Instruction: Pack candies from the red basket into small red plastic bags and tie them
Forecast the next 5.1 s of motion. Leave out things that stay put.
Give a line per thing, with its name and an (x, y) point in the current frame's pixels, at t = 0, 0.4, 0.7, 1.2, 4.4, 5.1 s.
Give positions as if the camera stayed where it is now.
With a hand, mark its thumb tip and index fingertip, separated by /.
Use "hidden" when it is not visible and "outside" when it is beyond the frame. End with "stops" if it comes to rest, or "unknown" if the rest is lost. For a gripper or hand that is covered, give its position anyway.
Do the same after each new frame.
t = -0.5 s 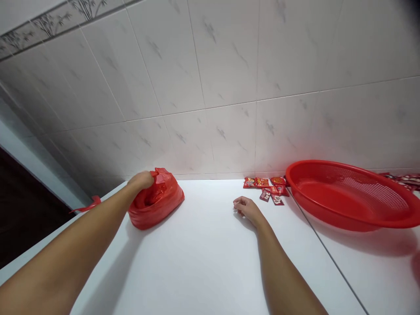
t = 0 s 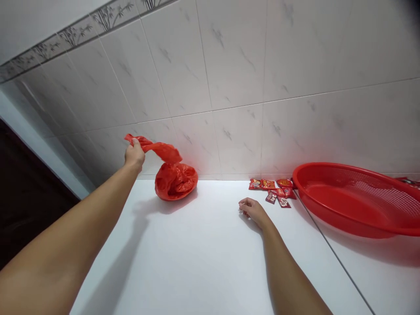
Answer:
small red plastic bag: (161, 151) (196, 185) (229, 217) (227, 205) (239, 237) (243, 234)
right hand: (240, 207)/(240, 206) (247, 194)/(242, 197) (248, 194)/(240, 193) (253, 189)/(254, 190) (232, 255)/(232, 226) (253, 241)/(257, 216)

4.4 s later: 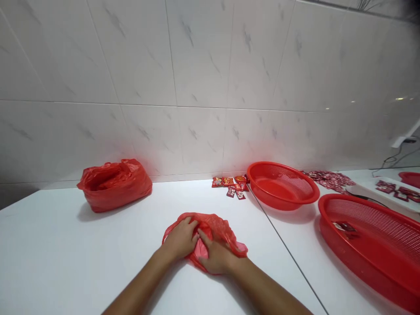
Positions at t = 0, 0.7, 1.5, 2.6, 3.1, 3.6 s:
small red plastic bag: (207, 238) (211, 235) (216, 239) (216, 234) stops
red plastic basket: (375, 247) (375, 247) (375, 247) hidden (403, 258) (266, 175)
bunch of red candy packets: (345, 229) (345, 229) (345, 229) hidden (360, 246) (248, 192)
left hand: (198, 233)/(202, 227) (205, 244)/(209, 224) (208, 247)/(213, 223) (206, 243)/(201, 217) (205, 240)/(202, 216) (205, 244)/(201, 218)
right hand: (201, 259)/(199, 230) (220, 238)/(223, 214) (218, 257)/(214, 221) unknown

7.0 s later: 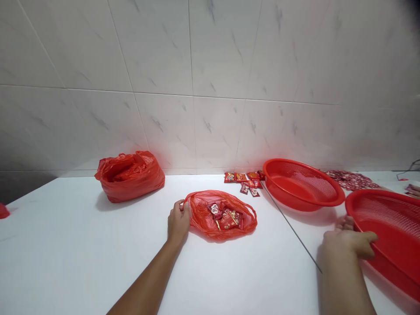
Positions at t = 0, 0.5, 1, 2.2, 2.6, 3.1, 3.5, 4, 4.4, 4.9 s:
small red plastic bag: (220, 217) (220, 216) (221, 217) (218, 203) (228, 224) (230, 226) (237, 225) (231, 221) (230, 215) (220, 222)
left hand: (186, 203)/(187, 203) (188, 204)/(190, 217) (188, 204)/(188, 217) (201, 168)/(192, 155) (216, 182)/(225, 178) (225, 191)/(235, 187) (240, 211)/(242, 193) (220, 191)/(217, 197) (232, 208)/(226, 169) (223, 182)/(229, 179)

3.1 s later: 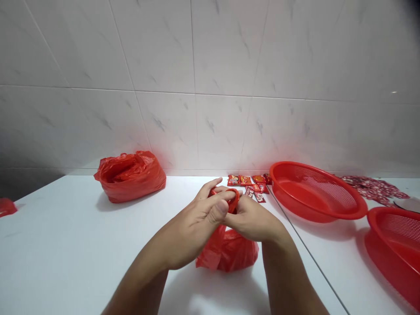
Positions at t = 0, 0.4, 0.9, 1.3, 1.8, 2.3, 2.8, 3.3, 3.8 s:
small red plastic bag: (227, 245) (236, 245) (229, 237) (229, 230) (217, 237) (215, 233) (218, 249) (216, 227) (218, 217)
left hand: (222, 203)/(236, 196) (239, 228)/(244, 205) (219, 200)/(215, 206) (231, 221)/(226, 174) (221, 190)/(229, 186) (217, 205)/(220, 207) (220, 208)/(215, 215) (199, 199)/(191, 212) (195, 194)/(187, 205)

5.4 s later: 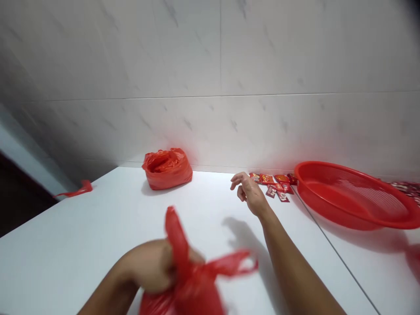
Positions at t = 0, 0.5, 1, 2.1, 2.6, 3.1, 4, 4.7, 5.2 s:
small red plastic bag: hidden hidden hidden hidden (168, 152) (170, 149) (176, 141) (220, 203) (229, 183)
large red bag of plastic bags: (168, 169) (168, 169) (168, 169) (168, 169) (169, 176) (169, 177) stops
right hand: (242, 181)/(233, 185) (229, 200)/(227, 205) (227, 202)/(227, 206) (227, 199)/(226, 199) (229, 200)/(227, 200) (230, 199)/(228, 199) (233, 196)/(230, 196) (227, 200)/(229, 199) (245, 194)/(243, 195)

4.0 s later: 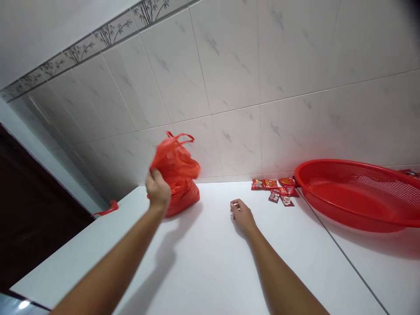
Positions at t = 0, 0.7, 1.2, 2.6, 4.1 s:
small red plastic bag: (175, 161) (220, 211) (227, 191) (233, 201) (227, 223)
left hand: (165, 172)/(164, 168) (207, 210)/(210, 207) (191, 198)/(187, 196) unknown
right hand: (232, 204)/(230, 205) (227, 208)/(230, 207) (242, 202)/(242, 203) (254, 207)/(256, 203) (210, 278)/(207, 274)

